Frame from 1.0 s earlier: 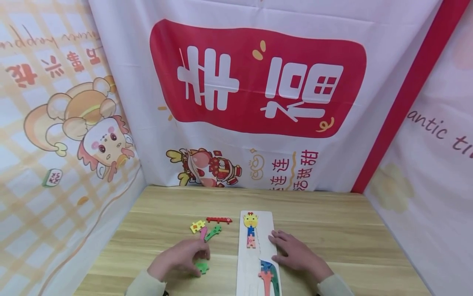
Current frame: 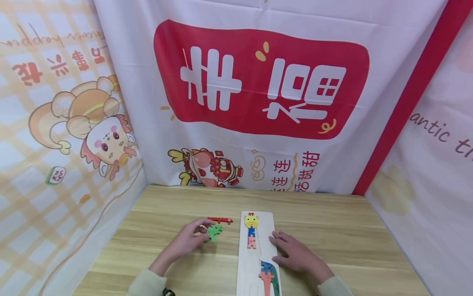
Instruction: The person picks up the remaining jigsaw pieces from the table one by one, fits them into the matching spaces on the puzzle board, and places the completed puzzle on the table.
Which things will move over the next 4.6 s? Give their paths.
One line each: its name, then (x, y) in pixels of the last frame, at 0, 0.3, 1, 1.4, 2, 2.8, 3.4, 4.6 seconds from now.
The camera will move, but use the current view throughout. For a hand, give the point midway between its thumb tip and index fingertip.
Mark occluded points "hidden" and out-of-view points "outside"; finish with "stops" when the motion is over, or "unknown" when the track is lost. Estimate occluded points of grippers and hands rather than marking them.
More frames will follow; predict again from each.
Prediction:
small light green jigsaw piece: (212, 233) (215, 228) (217, 228) (218, 231) (222, 238) (230, 244) (248, 250) (253, 252)
left hand: (209, 229) (211, 224) (211, 227) (213, 229) (218, 234) (225, 245) (244, 250) (249, 253)

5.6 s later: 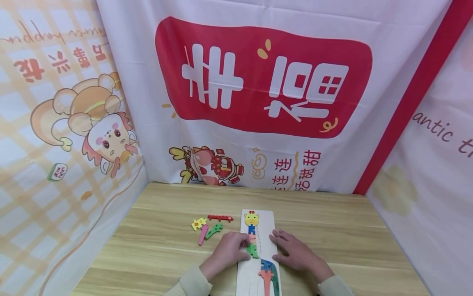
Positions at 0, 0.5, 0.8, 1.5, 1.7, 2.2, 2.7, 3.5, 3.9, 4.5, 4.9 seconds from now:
long red jigsaw piece: (220, 218) (220, 218) (220, 218) (220, 218) (220, 218) (220, 218) (220, 218) (222, 222) (225, 219) (232, 212) (227, 216)
left hand: (249, 252) (249, 252) (249, 251) (241, 249) (239, 252) (239, 253) (226, 227) (214, 221) (217, 219) (220, 206) (218, 204)

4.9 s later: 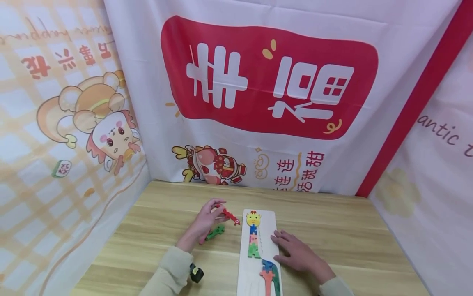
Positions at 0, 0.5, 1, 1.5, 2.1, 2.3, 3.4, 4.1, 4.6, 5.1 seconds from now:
long red jigsaw piece: (229, 215) (224, 218) (222, 218) (229, 221) (230, 220) (235, 222) (258, 234) (261, 237) stops
left hand: (221, 204) (218, 202) (221, 208) (229, 212) (230, 212) (233, 213) (258, 225) (259, 228) stops

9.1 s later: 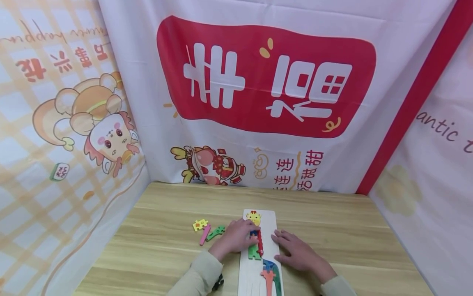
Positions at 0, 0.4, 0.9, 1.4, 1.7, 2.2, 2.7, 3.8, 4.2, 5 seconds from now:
left hand: (257, 234) (256, 233) (261, 238) (258, 241) (257, 241) (257, 241) (255, 241) (197, 222) stops

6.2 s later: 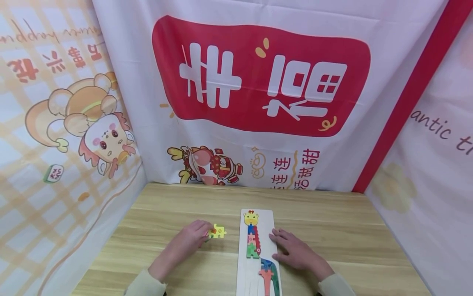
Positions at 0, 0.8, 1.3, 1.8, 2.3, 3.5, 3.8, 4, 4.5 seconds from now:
yellow square jigsaw piece: (218, 232) (235, 243) (251, 259) (255, 261) stops
left hand: (208, 233) (227, 245) (244, 259) (248, 263) (248, 265) (248, 264) (246, 260) (238, 251) (212, 231)

